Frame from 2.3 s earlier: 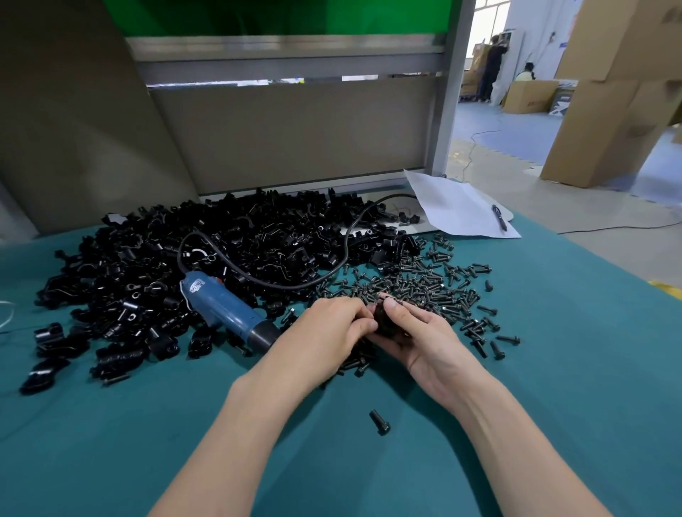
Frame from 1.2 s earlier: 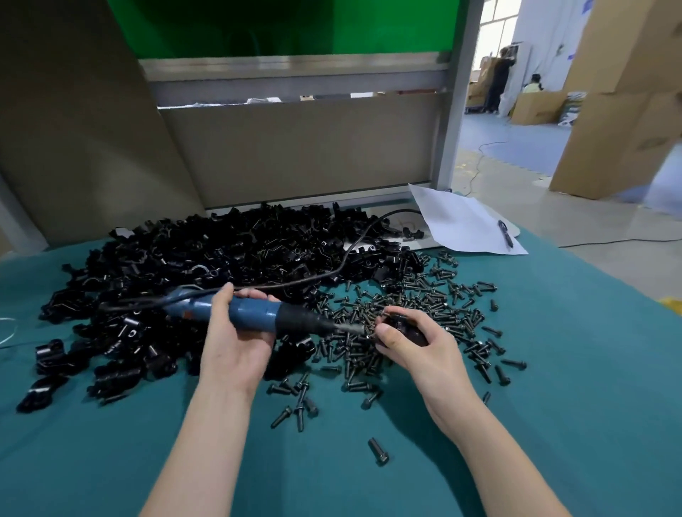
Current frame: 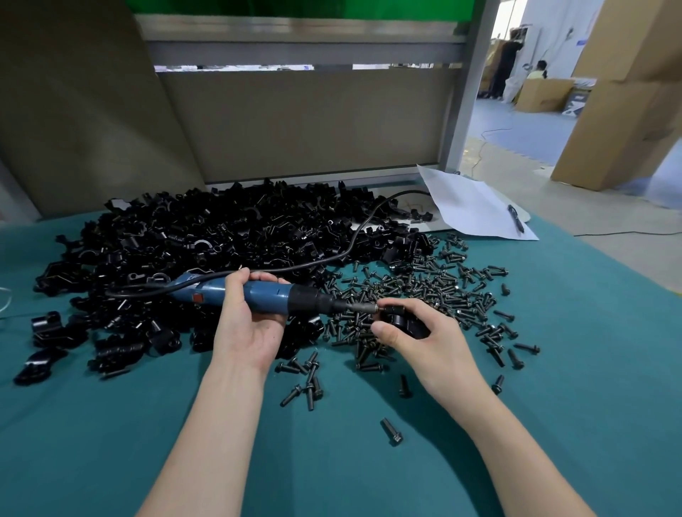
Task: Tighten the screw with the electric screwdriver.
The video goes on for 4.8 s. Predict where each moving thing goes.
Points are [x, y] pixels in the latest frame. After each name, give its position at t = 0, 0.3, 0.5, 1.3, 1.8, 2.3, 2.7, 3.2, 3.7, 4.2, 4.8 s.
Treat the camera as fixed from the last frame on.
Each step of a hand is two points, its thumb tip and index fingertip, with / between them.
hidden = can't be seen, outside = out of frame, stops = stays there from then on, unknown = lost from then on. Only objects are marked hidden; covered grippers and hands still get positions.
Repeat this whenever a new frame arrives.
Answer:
blue electric screwdriver: [266, 297] [268, 296] [268, 297] [271, 296] [269, 294] [263, 289] [267, 288] [269, 292] [272, 290] [275, 289] [278, 290]
left hand: [255, 265]/[252, 273] [256, 265]/[253, 274] [258, 265]/[256, 273] [259, 264]/[257, 273] [259, 257]/[257, 266] [257, 250]/[251, 261] [263, 250]/[258, 260] [265, 255]/[259, 267] [271, 256]/[262, 264] [276, 253]/[266, 263] [278, 255]/[268, 263]
right hand: [373, 325]/[377, 305] [373, 322]/[377, 304] [374, 321]/[377, 302] [374, 319]/[374, 301] [362, 332]/[368, 301] [392, 306]/[379, 299] [391, 311]/[380, 299] [384, 309]/[380, 294] [380, 305]/[380, 292] [386, 307]/[383, 291] [386, 310]/[384, 298]

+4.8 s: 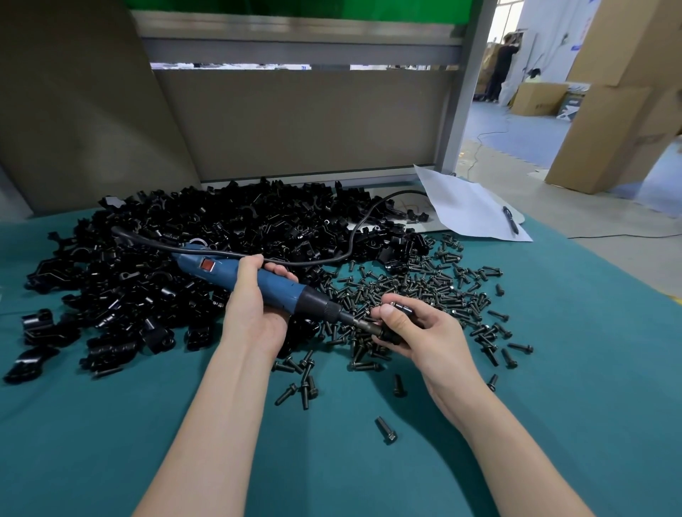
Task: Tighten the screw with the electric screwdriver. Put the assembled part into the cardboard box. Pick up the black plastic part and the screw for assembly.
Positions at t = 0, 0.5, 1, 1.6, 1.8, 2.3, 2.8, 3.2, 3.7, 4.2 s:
blue electric screwdriver: [274, 289] [273, 292] [252, 285] [242, 288] stops
black plastic clamp with screws: [400, 324] [400, 322] [406, 319] [446, 362] [599, 432] hidden hidden hidden hidden hidden
black plastic clamp half: hidden hidden hidden hidden hidden hidden hidden [292, 334] [270, 313] [238, 306]
left hand: [274, 254]/[264, 262] [275, 260]/[264, 268] [226, 255]/[229, 263] [449, 360]/[432, 336] [595, 410]/[565, 403] outside [309, 361]/[270, 327] [304, 329]/[292, 322] [253, 299]/[277, 308] [249, 306]/[224, 275]
right hand: [381, 309]/[379, 297] [376, 307]/[379, 295] [414, 288]/[395, 290] [463, 306]/[424, 311] [590, 372]/[555, 381] outside [385, 345]/[414, 307] [362, 302]/[360, 291] [368, 300]/[360, 290] [296, 253]/[289, 230]

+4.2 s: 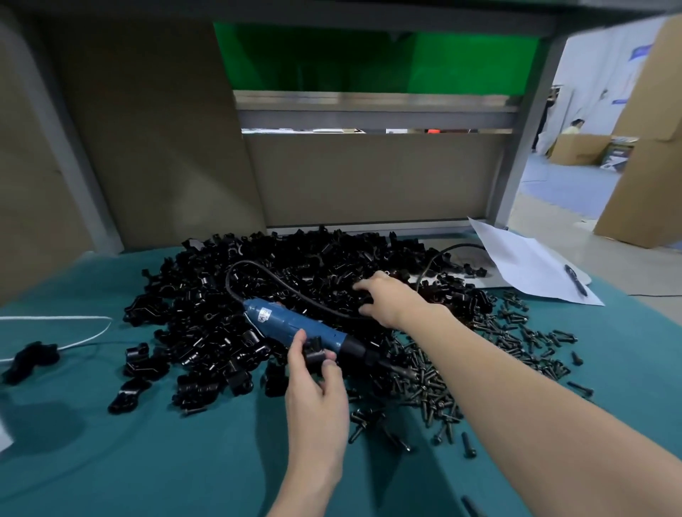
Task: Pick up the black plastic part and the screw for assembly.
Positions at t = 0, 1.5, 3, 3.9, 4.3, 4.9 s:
black plastic clamp half: [317, 356] [394, 380] [420, 390] [449, 376] [513, 346] [462, 374]
black plastic clamp half with ring: hidden [435, 386] [434, 386] [461, 373] [522, 347] [474, 377]
left hand: [327, 357]/[304, 324] [401, 380]/[399, 362] [432, 407]/[433, 372] [446, 397]/[434, 351] [404, 329]/[401, 330] [429, 351]/[438, 356]
right hand: [362, 304]/[355, 280] [423, 402]/[430, 379] [440, 391]/[424, 362] [469, 379]/[450, 347] [536, 348]/[511, 331] [450, 378]/[458, 350]

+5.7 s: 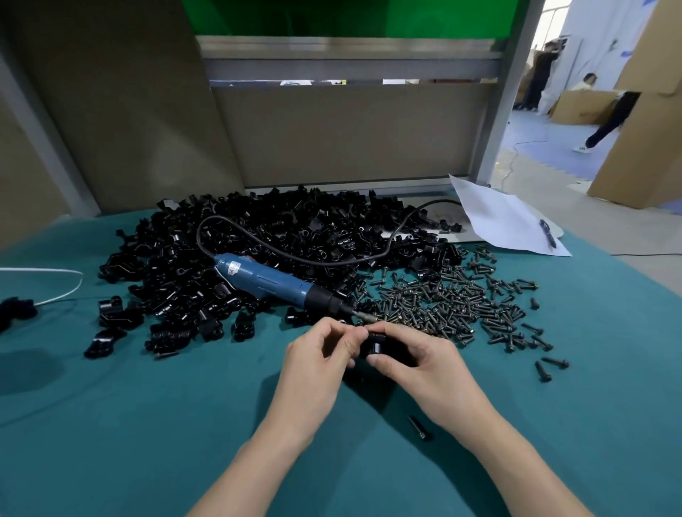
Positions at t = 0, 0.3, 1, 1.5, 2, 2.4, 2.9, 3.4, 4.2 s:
black plastic clamp half: [377, 348] [379, 343] [377, 346] [380, 347] [377, 347] [379, 347] [382, 344] [418, 307] [400, 317]
black plastic clamp half with ring: [390, 349] [392, 345] [391, 347] [392, 349] [391, 350] [393, 350] [396, 347] [428, 307] [410, 320]
left hand: [361, 328]/[363, 340] [365, 328]/[365, 321] [357, 325]/[364, 341] [361, 332]/[363, 336] [358, 334]/[365, 333] [362, 329]/[365, 341] [365, 331]/[367, 343] [376, 302]/[379, 297] [366, 319]/[371, 311]
right hand: [368, 358]/[363, 327] [370, 357]/[365, 328] [368, 357]/[364, 328] [369, 357]/[364, 330] [369, 358]/[364, 331] [371, 357]/[365, 328] [371, 355]/[366, 329] [414, 316]/[420, 289] [417, 315]/[404, 301]

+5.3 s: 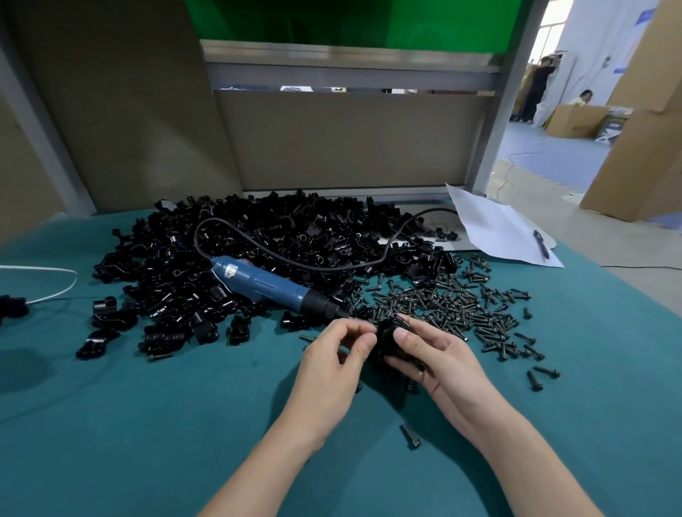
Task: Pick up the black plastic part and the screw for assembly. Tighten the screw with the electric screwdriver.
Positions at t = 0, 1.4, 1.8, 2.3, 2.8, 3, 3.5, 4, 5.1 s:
blue electric screwdriver: [283, 293] [283, 293] [283, 293] [283, 293] [283, 293] [283, 293] [283, 293] [281, 289] [306, 312]
black plastic clamp half: [389, 337] [390, 336] [390, 335] [390, 335] [391, 336] [390, 336] [425, 319] [428, 343] [416, 355]
black plastic clamp half with ring: [397, 339] [399, 338] [399, 338] [399, 337] [399, 338] [398, 338] [433, 326] [435, 354] [422, 357]
left hand: [372, 333]/[379, 330] [373, 327]/[372, 332] [371, 327]/[372, 334] [373, 332]/[376, 332] [376, 333]/[376, 321] [372, 333]/[376, 334] [279, 297]/[266, 286] [284, 267]/[266, 284] [291, 271]/[289, 282]
right hand: [399, 333]/[386, 319] [400, 334]/[390, 315] [399, 335]/[389, 314] [398, 336]/[391, 314] [400, 335]/[390, 314] [398, 334]/[389, 314] [441, 307]/[412, 305] [416, 321]/[419, 322] [384, 353]/[403, 360]

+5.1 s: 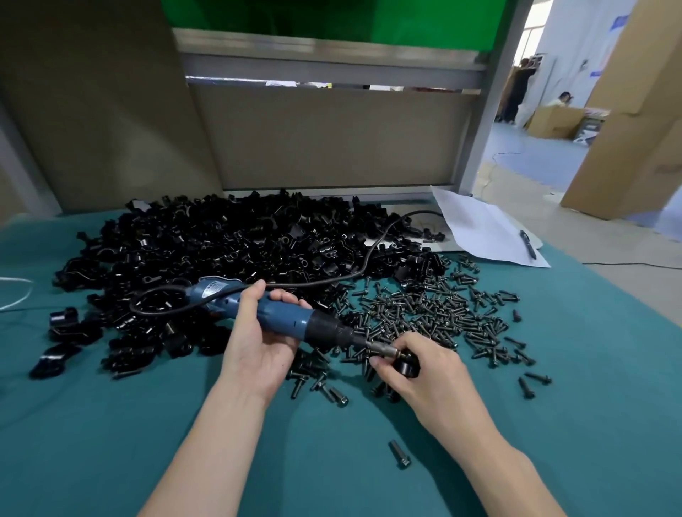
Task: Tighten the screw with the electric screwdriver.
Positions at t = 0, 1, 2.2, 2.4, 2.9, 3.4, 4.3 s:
blue electric screwdriver: [288, 320] [290, 321] [245, 297] [264, 291] [277, 287] [280, 288] [284, 288]
black plastic clamp half: [405, 365] [405, 366] [434, 343] [405, 373] [400, 378] [402, 370] [403, 370]
black plastic clamp half with ring: [411, 367] [410, 368] [440, 346] [414, 380] [410, 386] [410, 373] [409, 373]
left hand: [271, 277]/[269, 288] [277, 282]/[273, 287] [237, 252]/[240, 268] [260, 244]/[254, 258] [277, 234]/[273, 252] [281, 242]/[277, 254] [288, 244]/[280, 258]
right hand: [371, 363]/[391, 370] [371, 363]/[391, 371] [399, 330]/[397, 342] [382, 334]/[377, 355] [379, 348]/[366, 353] stops

